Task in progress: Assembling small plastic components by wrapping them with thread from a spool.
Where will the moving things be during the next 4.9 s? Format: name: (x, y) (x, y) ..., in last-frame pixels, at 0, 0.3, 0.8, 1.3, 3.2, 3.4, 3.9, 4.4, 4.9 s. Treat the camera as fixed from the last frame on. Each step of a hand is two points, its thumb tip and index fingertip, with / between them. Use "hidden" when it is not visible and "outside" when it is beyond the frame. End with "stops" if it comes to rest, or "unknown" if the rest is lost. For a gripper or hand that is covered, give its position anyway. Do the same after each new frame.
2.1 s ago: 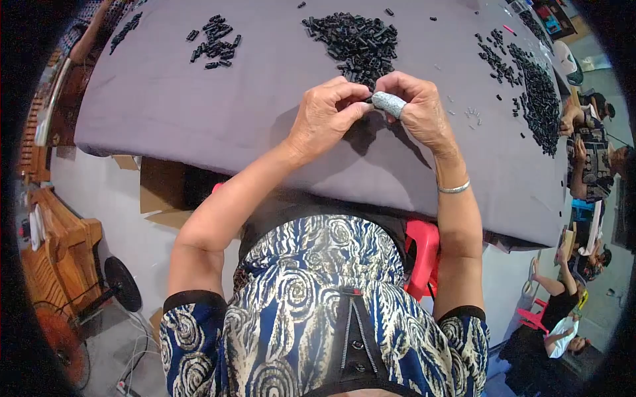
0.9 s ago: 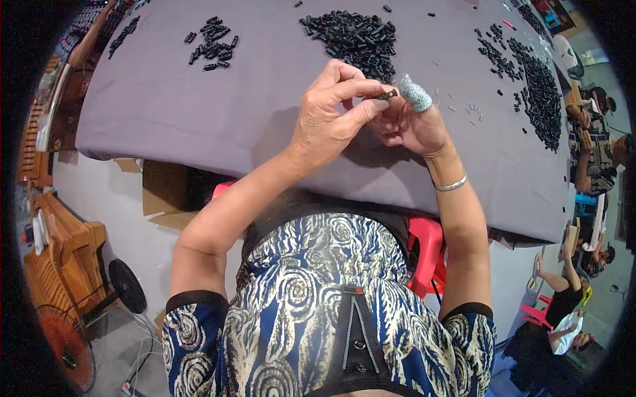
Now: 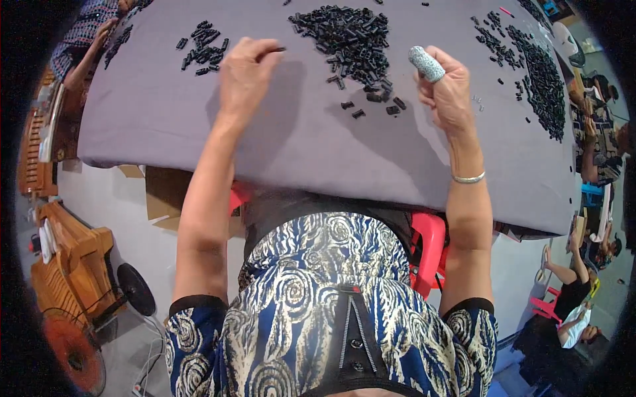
small black plastic part: (393, 110) (393, 110) (382, 106) (370, 102) (363, 96) (365, 97) (365, 99) (356, 88) (351, 84)
left hand: (278, 53)/(277, 46) (231, 45)/(223, 33) (332, 81)/(335, 69) (362, 109)/(374, 89) (362, 104)/(362, 96) (362, 103)/(362, 93) (363, 107)/(364, 96) (354, 96)/(353, 87) (349, 92)/(348, 84)
right hand: (418, 55)/(415, 66) (396, 85)/(398, 85) (382, 99)/(378, 93) (376, 105)/(378, 104) (418, 83)/(422, 83) (384, 95)/(386, 91) (375, 97)/(377, 98) (408, 65)/(401, 62) (420, 97)/(421, 95)

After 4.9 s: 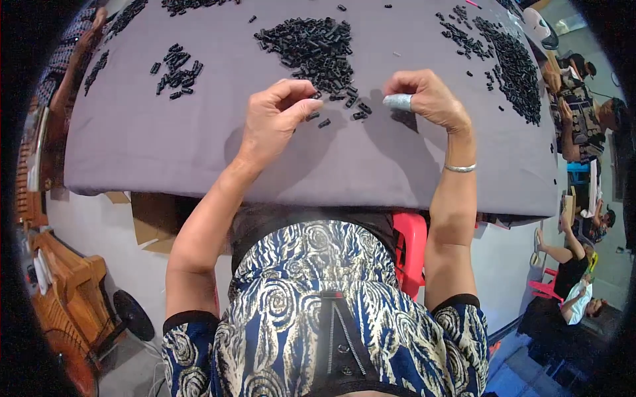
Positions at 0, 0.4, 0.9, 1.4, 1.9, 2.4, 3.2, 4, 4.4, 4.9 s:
small black plastic part: (317, 95) (323, 102) (302, 88) (312, 95) (325, 99) (328, 99) (331, 102) stops
left hand: (316, 103)/(314, 95) (323, 108)/(321, 100) (303, 94)/(300, 87) (313, 100)/(310, 92) (321, 105)/(319, 96) (325, 108)/(327, 96) (328, 110)/(333, 100) (336, 113)/(339, 106) (331, 107)/(333, 100) (336, 110)/(338, 104)
right hand: (388, 99)/(389, 98) (373, 104)/(371, 99) (375, 87)/(372, 81) (354, 93)/(356, 85) (349, 92)/(350, 90) (339, 90)/(336, 91) (336, 92)/(333, 93) (334, 95)/(335, 94) (330, 87)/(333, 87) (331, 87)/(329, 88)

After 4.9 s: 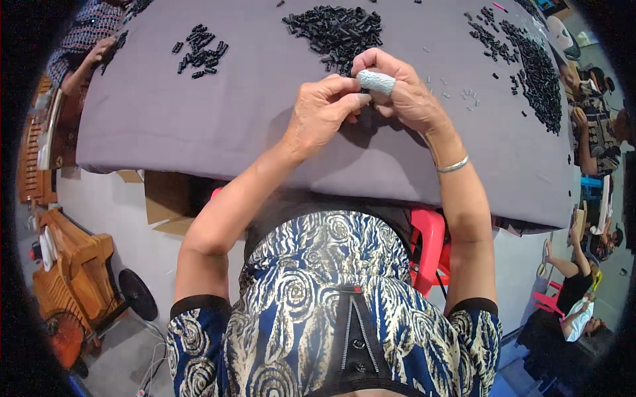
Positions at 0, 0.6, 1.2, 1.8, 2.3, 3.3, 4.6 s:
small black plastic part: hidden hidden hidden hidden hidden (366, 83) (364, 96)
left hand: (366, 100)/(368, 94) (371, 98)/(371, 81) (373, 103)/(376, 89) (221, 45)/(213, 35) (341, 93)/(347, 83) (368, 96)/(368, 80) (358, 103)/(361, 94)
right hand: (364, 76)/(361, 76) (389, 66)/(363, 101) (376, 77)/(377, 104) (449, 46)/(445, 53) (407, 82)/(413, 88) (365, 96)/(375, 84) (422, 81)/(428, 83)

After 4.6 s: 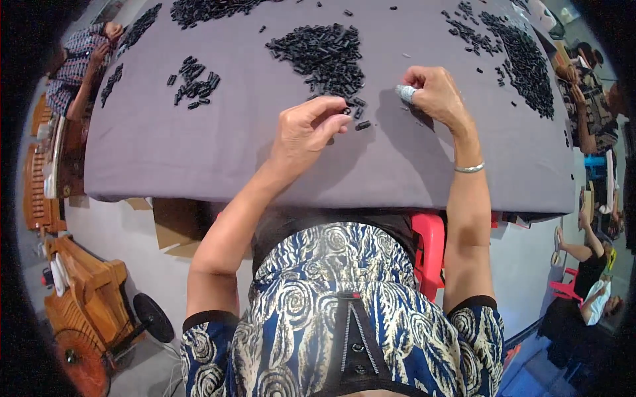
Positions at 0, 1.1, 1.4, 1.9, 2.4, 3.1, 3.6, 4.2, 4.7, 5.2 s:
small black plastic part: (347, 111) (342, 112) (336, 99) (321, 90) (325, 97) (319, 92) (323, 94) (336, 101) (343, 106) (344, 105)
left hand: (342, 118)/(344, 109) (341, 120)/(345, 107) (333, 106)/(336, 95) (318, 95)/(320, 85) (324, 102)/(325, 94) (318, 97)/(319, 90) (321, 99)/(322, 91) (333, 106)/(334, 98) (341, 113)/(343, 103) (341, 114)/(342, 103)
right hand: (403, 87)/(410, 88) (348, 108)/(352, 108) (374, 76)/(368, 79) (376, 91)/(373, 85) (370, 100)/(364, 94) (375, 99)/(368, 93) (358, 103)/(355, 97) (355, 95)/(350, 91) (365, 91)/(364, 88) (356, 96)/(354, 96)

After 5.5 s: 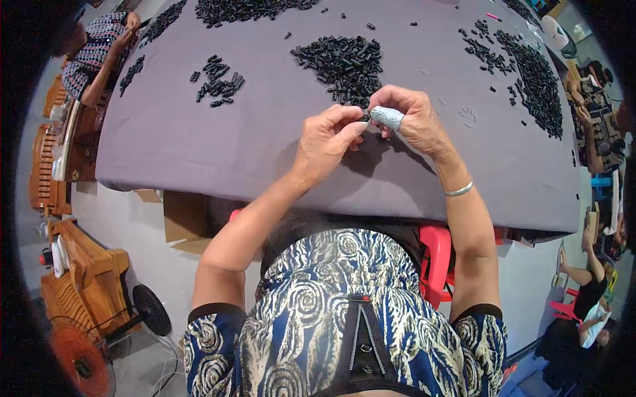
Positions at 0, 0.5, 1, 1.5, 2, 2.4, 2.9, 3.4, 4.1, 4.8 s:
small black plastic part: (366, 116) (361, 115) (370, 109) (381, 122) (308, 74) hidden hidden hidden hidden hidden
small bunch of black plastic parts: (217, 81) (217, 81) (217, 81) (217, 81) (217, 81) (217, 81) (215, 85) (235, 74) hidden hidden
left hand: (362, 124)/(365, 119) (359, 124)/(362, 118) (361, 119)/(365, 109) (379, 132)/(381, 117) (304, 81)/(304, 75) (215, 77)/(208, 70) (202, 73)/(187, 63) (262, 79)/(237, 57) (199, 133)/(195, 132) (165, 148)/(164, 142)
right hand: (374, 112)/(372, 112) (366, 112)/(365, 113) (392, 88)/(374, 116) (390, 110)/(362, 123) (387, 94)/(387, 119) (389, 91)/(397, 102) (401, 82)/(406, 92) (405, 84)/(414, 99) (399, 85)/(412, 101) (398, 86)/(409, 101)

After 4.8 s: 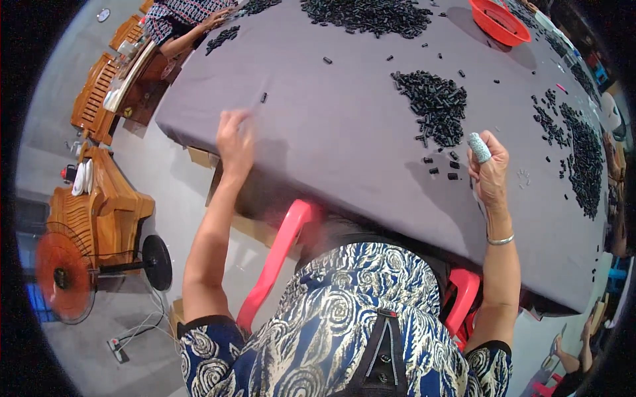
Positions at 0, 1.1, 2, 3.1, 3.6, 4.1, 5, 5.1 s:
small black plastic part: (327, 61) (340, 36) hidden hidden hidden hidden hidden hidden
left hand: (247, 119)/(248, 113) (346, 40)/(340, 33) (272, 89)/(268, 85) (258, 137)/(259, 127) (404, 143)/(409, 139) (411, 144)/(422, 132) (396, 140)/(407, 130) (399, 137)/(408, 128)
right hand: (475, 137)/(480, 153) (455, 164)/(468, 176) (453, 160)/(464, 169) (439, 150)/(432, 138) (483, 139)/(480, 135) (460, 152)/(458, 145) (490, 169)/(492, 168) (490, 166)/(492, 166)

